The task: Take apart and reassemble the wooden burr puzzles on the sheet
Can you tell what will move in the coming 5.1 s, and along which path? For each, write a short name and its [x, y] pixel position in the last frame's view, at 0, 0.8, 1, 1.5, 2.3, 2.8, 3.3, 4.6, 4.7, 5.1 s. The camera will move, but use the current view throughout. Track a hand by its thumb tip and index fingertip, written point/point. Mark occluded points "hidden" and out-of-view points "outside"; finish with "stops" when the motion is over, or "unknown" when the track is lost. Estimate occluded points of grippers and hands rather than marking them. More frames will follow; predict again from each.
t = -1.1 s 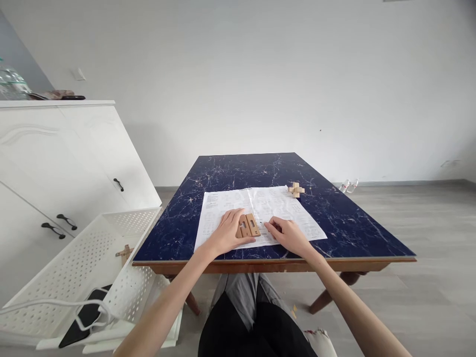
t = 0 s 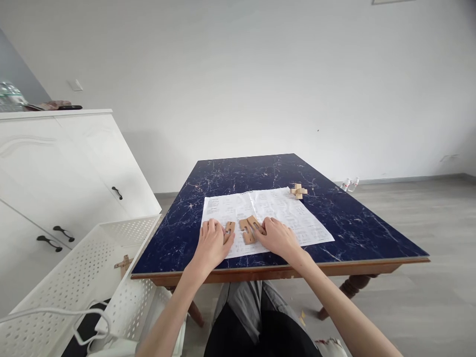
slotted wooden puzzle piece: [229, 232] [242, 236] [245, 237] [245, 240] [252, 239] [254, 238] [253, 235] [221, 224] stops
notched wooden puzzle piece: [256, 226] [254, 223] [257, 225] [251, 227] [247, 235] [242, 239] [242, 239] [218, 229] stops
C-notched wooden puzzle piece: [246, 232] [246, 232] [246, 232] [246, 232] [246, 232] [246, 232] [246, 232] [246, 229] [244, 227] [257, 215]
left hand: [235, 233]/[226, 238] [240, 231]/[233, 229] [244, 233]/[236, 230] [246, 234]/[238, 231] [245, 245]/[248, 259] [247, 243]/[245, 259] [246, 244]/[247, 259] [220, 231]/[220, 236] stops
right hand: [259, 230]/[263, 233] [257, 232]/[259, 246] [261, 234]/[259, 247] [258, 248]/[249, 223] [258, 256]/[248, 231] [256, 260]/[245, 234] [256, 258]/[244, 235] [246, 233]/[251, 231] [247, 232]/[250, 232] [260, 221]/[258, 230]

